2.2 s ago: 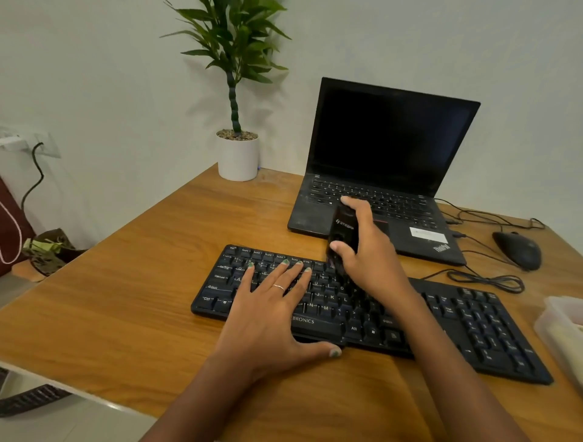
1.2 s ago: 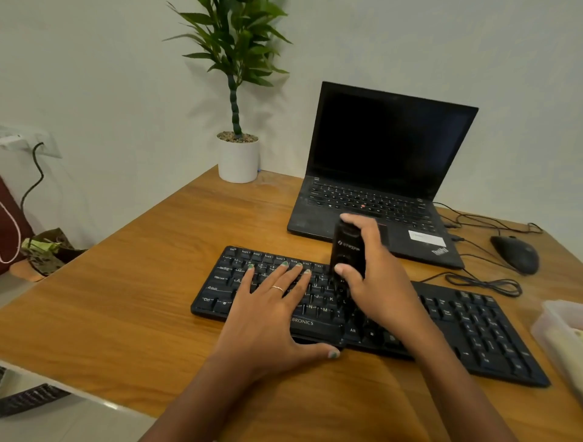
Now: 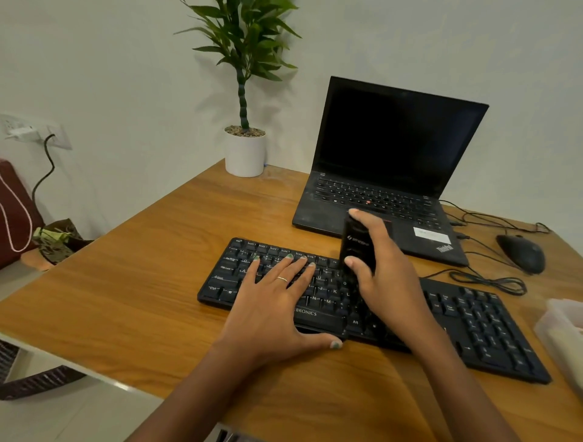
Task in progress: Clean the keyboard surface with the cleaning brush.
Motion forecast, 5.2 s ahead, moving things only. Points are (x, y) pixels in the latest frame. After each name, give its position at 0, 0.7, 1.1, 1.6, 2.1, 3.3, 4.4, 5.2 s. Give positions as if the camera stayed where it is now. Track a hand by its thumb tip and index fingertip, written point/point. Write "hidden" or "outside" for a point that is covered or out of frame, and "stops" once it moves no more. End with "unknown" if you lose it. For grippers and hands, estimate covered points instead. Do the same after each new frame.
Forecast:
black cleaning brush: (356, 252) (343, 270) (348, 270) (351, 272) (361, 258) (329, 268) (328, 269) (335, 254)
right hand: (345, 254)/(349, 204) (333, 275)/(339, 221) (337, 276)/(335, 224) (340, 275)/(340, 221) (349, 261)/(356, 210) (320, 272)/(318, 222) (318, 278)/(321, 229) (321, 263)/(326, 209)

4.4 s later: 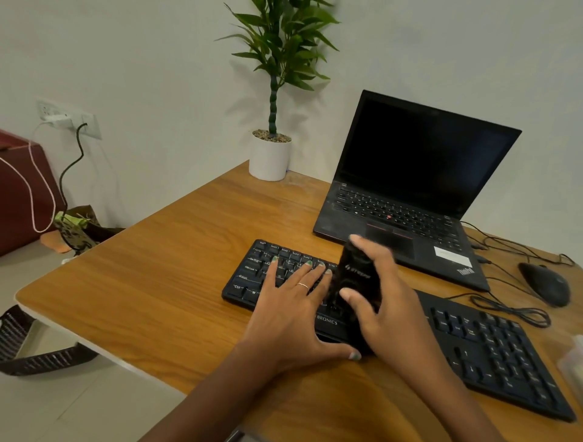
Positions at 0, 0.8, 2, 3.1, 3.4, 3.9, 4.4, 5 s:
black cleaning brush: (355, 281) (361, 266) (362, 252) (352, 242) (366, 244) (346, 244) (349, 242) (350, 256)
left hand: (361, 350)/(333, 262) (360, 350)/(332, 262) (360, 348)/(331, 261) (361, 347)/(332, 262) (360, 346)/(332, 261) (362, 347)/(332, 261) (361, 347)/(332, 261) (359, 349)/(318, 253)
right hand: (343, 288)/(353, 241) (346, 274)/(357, 221) (350, 258)/(362, 210) (342, 247)/(356, 201) (355, 253)/(355, 206) (336, 254)/(339, 207) (339, 253)/(342, 206) (339, 265)/(343, 215)

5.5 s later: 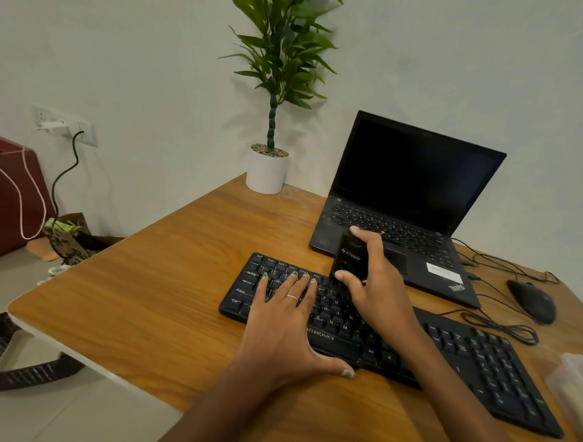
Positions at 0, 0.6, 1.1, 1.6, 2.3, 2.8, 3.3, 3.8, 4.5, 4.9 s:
black cleaning brush: (349, 264) (355, 263) (343, 272) (333, 276) (340, 280) (331, 294) (343, 281) (345, 284) (318, 297) (328, 279)
left hand: (355, 366)/(316, 269) (355, 368)/(317, 269) (354, 366)/(315, 268) (355, 368)/(313, 267) (355, 368)/(312, 267) (355, 367)/(315, 268) (353, 368)/(313, 269) (328, 360)/(299, 266) stops
right hand: (336, 270)/(351, 226) (342, 268)/(359, 226) (330, 278)/(343, 231) (320, 285)/(334, 236) (326, 288)/(341, 239) (317, 305)/(328, 253) (328, 291)/(344, 241) (329, 292)/(348, 242) (311, 309)/(309, 258) (317, 289)/(323, 238)

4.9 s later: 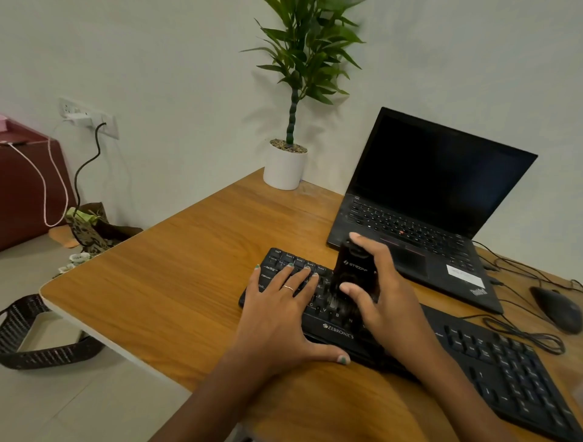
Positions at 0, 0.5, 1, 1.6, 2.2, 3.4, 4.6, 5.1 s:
black cleaning brush: (352, 277) (345, 279) (335, 285) (358, 262) (363, 260) (362, 251) (362, 251) (349, 261)
right hand: (339, 286)/(349, 235) (330, 289)/(339, 238) (324, 297)/(325, 246) (346, 271)/(355, 223) (351, 266)/(364, 219) (353, 258)/(357, 212) (352, 257)/(357, 213) (341, 268)/(352, 223)

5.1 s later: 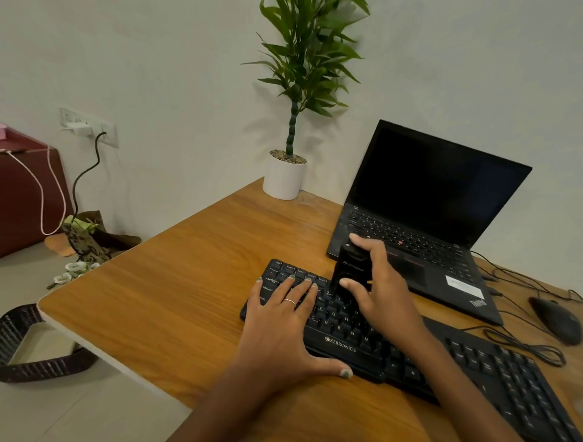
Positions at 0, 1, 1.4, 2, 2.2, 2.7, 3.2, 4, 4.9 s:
black cleaning brush: (350, 272) (342, 282) (337, 286) (344, 274) (349, 268) (336, 268) (336, 264) (340, 266) (370, 267)
right hand: (342, 279)/(353, 235) (331, 288)/(345, 239) (326, 293)/(338, 242) (334, 278)/(352, 232) (337, 272)/(352, 226) (326, 276)/(339, 228) (325, 268)/(339, 224) (332, 272)/(343, 227) (359, 271)/(374, 229)

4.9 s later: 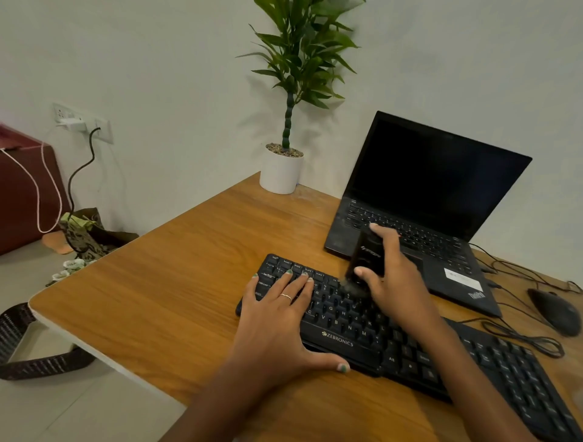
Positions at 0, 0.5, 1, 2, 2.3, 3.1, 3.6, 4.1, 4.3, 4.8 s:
black cleaning brush: (366, 261) (405, 274) (382, 274) (348, 279) (413, 302) (348, 294) (345, 309) (333, 306) (392, 323) (372, 311)
left hand: (352, 362)/(314, 267) (352, 362)/(315, 268) (353, 365)/(316, 267) (356, 365)/(318, 270) (357, 370)/(322, 272) (358, 368)/(320, 272) (358, 370)/(322, 273) (355, 366)/(316, 267) (348, 361)/(304, 258) (348, 360)/(305, 258)
right hand: (356, 265)/(371, 223) (397, 285)/(395, 239) (374, 283)/(382, 234) (339, 287)/(347, 237) (403, 314)/(397, 262) (338, 303)/(350, 247) (334, 320)/(346, 262) (322, 316)/(334, 258) (378, 334)/(378, 275) (357, 325)/(356, 268)

